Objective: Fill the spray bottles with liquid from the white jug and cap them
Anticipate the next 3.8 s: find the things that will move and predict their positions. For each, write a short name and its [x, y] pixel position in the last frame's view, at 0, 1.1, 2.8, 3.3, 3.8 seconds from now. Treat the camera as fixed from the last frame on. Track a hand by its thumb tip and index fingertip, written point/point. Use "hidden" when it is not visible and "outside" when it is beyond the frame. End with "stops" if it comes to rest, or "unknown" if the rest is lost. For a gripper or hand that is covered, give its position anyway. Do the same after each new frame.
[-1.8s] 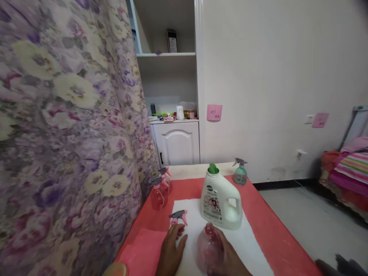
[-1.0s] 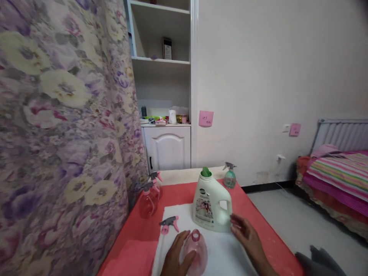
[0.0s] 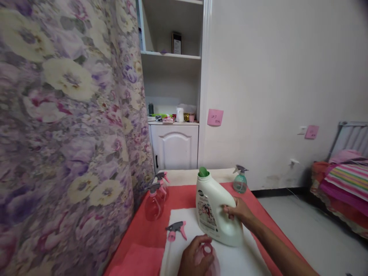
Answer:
white detergent jug with green spout: [216, 211] [271, 266] hidden [296, 275] [296, 275]
translucent pink spray bottle body: [207, 262] [206, 274] outside stops
left hand: [211, 253]/[211, 243] [212, 261]/[211, 244] [213, 257]/[215, 247] stops
right hand: [223, 210]/[226, 211] [273, 253]/[280, 256] unknown

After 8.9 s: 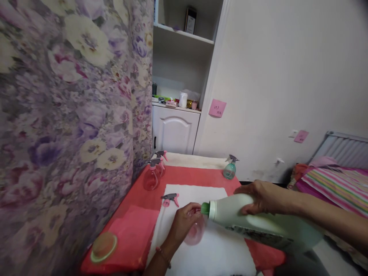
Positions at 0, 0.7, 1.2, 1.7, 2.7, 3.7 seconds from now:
white detergent jug with green spout: [260, 223] [261, 222] [260, 222] [260, 222] [261, 221] [251, 222]
right hand: [244, 213]/[242, 206] [244, 213]/[243, 207] [245, 213]/[242, 206] [245, 213]/[243, 206] [245, 213]/[241, 204] [244, 201]/[237, 193]

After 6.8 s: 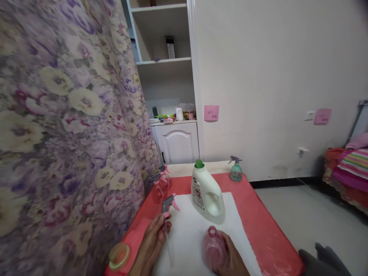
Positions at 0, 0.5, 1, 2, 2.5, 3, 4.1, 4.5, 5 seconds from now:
grey and pink trigger spray head: [168, 205] [174, 205] [200, 200] [210, 216] [210, 218] stops
left hand: [167, 217]/[166, 214] [178, 219]/[174, 211] [204, 212]/[201, 204] [216, 229]/[211, 223] [215, 230]/[209, 222] [216, 233]/[212, 226] stops

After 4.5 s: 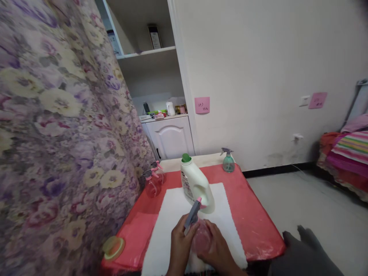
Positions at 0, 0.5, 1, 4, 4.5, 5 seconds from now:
translucent pink spray bottle body: [201, 239] [201, 238] [201, 239] [203, 245] [204, 256] [200, 253]
grey and pink trigger spray head: [193, 213] [193, 213] [189, 213] [178, 212] [188, 215] [179, 215]
left hand: [198, 222]/[197, 216] [198, 223]/[198, 218] [195, 222]/[196, 213] [186, 221]/[189, 219] [191, 231]/[201, 228] [185, 228]/[192, 225]
right hand: [203, 253]/[205, 221] [196, 262]/[205, 219] [198, 253]/[203, 218] [206, 232]/[200, 233] unknown

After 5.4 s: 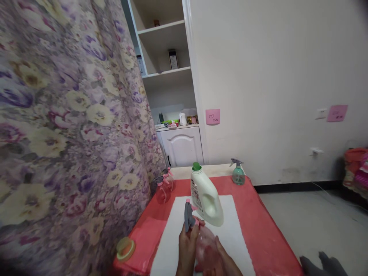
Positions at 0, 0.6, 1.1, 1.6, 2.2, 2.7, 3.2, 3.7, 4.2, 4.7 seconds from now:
grey and pink trigger spray head: [189, 215] [192, 218] [200, 223] [200, 221] [200, 223] stops
left hand: [197, 224]/[200, 222] [202, 225]/[201, 224] [210, 231]/[204, 229] [207, 233]/[205, 225] [206, 232]/[204, 221] [207, 234]/[206, 225] stops
right hand: [214, 234]/[199, 258] [216, 244]/[213, 244] [210, 263]/[210, 233] [213, 268]/[211, 234] stops

